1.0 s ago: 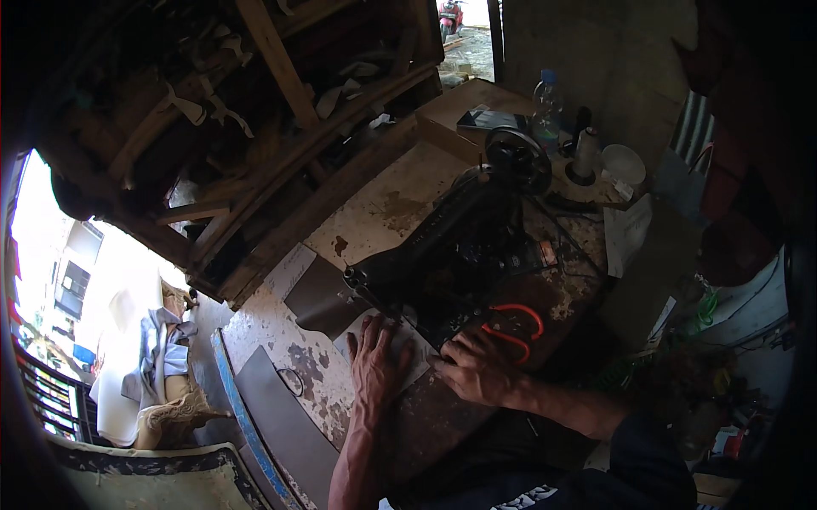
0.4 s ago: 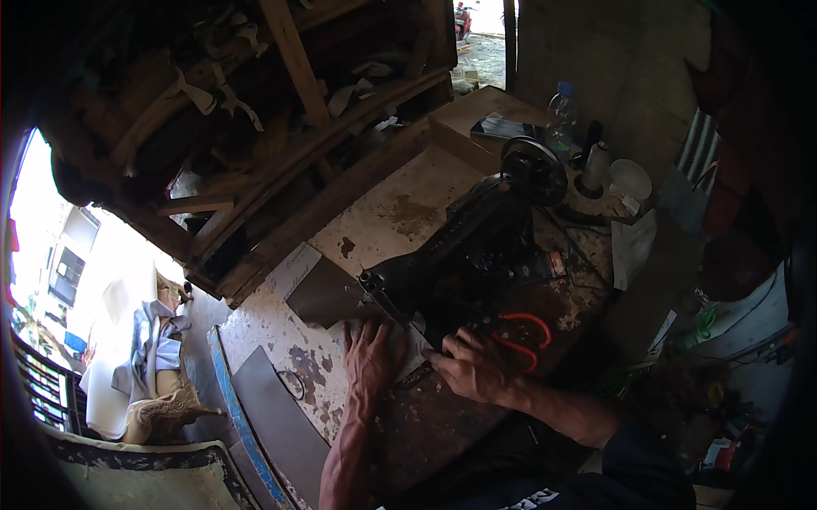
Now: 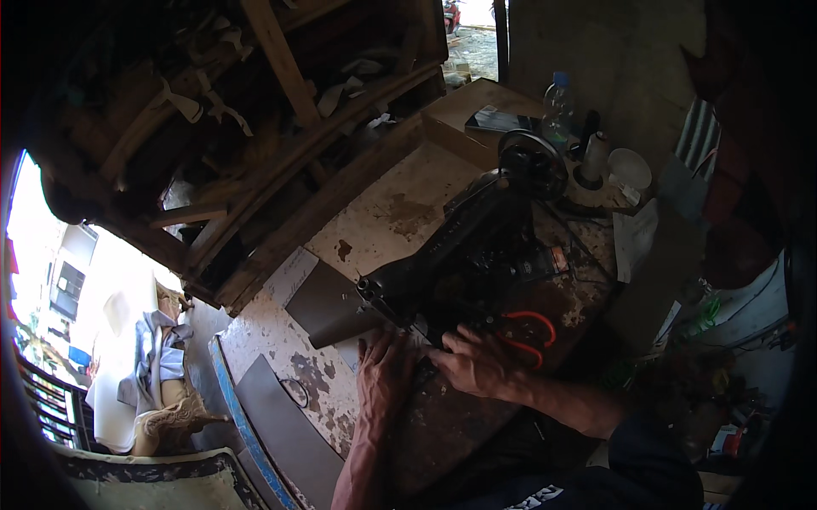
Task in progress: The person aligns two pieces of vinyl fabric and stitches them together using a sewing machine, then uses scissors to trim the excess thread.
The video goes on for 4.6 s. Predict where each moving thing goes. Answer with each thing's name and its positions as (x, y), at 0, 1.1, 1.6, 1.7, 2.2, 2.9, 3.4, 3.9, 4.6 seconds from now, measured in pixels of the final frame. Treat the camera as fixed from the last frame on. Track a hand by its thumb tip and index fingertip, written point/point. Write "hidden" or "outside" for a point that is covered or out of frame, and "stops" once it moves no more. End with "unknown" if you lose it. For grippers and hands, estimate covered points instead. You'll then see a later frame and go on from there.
grey-brown vinyl fabric piece with pale backing: (342, 314) (340, 317) (342, 314) (343, 314) (344, 313) (344, 311) (348, 336) (350, 341) (345, 352)
orange-handled scissors: (513, 331) (513, 331) (513, 331) (513, 331) (513, 331) (513, 331) (499, 355) (449, 401) (412, 396)
left hand: (413, 349)/(404, 332) (404, 349)/(403, 334) (399, 346)/(398, 332) (400, 348)/(399, 333) (399, 346)/(398, 331) (383, 341)/(380, 330) (396, 394)/(390, 382) (354, 364)/(338, 367) (340, 375)/(324, 381)
right hand: (443, 362)/(428, 347) (408, 290)/(404, 284) (382, 299)/(368, 277) (382, 300)/(368, 277) (383, 298)/(368, 275) (400, 282)/(389, 261) (516, 336)/(507, 310) (455, 399)/(449, 372) (416, 399)/(407, 379)

